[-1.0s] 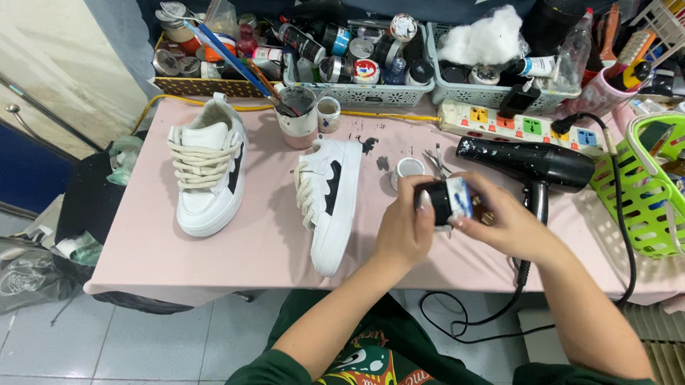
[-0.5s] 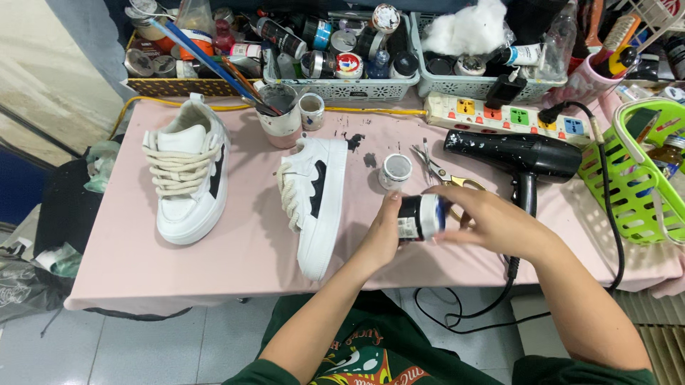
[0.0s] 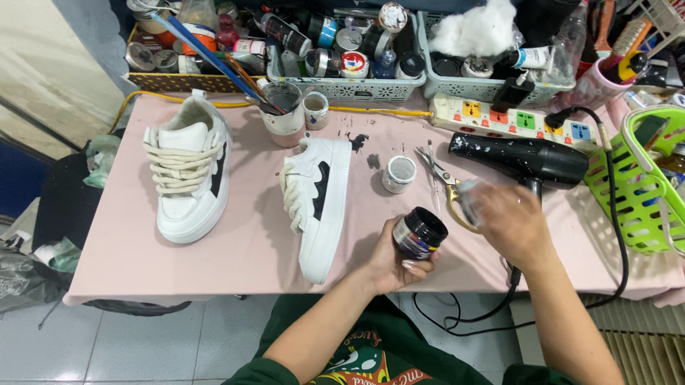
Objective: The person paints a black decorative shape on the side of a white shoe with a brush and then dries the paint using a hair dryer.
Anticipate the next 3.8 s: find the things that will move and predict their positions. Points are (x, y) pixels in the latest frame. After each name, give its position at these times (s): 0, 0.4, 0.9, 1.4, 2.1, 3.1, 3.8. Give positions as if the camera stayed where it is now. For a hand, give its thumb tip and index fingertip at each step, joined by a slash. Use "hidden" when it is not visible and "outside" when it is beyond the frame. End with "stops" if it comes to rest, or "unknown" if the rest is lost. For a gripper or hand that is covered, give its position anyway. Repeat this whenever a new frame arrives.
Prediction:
black paint jar: (418, 234) (414, 226) (412, 221) (398, 205) stops
left hand: (403, 214)/(433, 242) (431, 246)/(392, 199) (420, 240)/(392, 192) (415, 238)/(380, 189) (312, 201)/(303, 164) (356, 197)/(354, 175) (335, 195)/(336, 178)
right hand: (479, 214)/(473, 195) (460, 206)/(499, 155) (314, 102)/(307, 92) (280, 97)/(273, 93) outside/(407, 6) (549, 227)/(564, 194) (505, 215)/(487, 202)

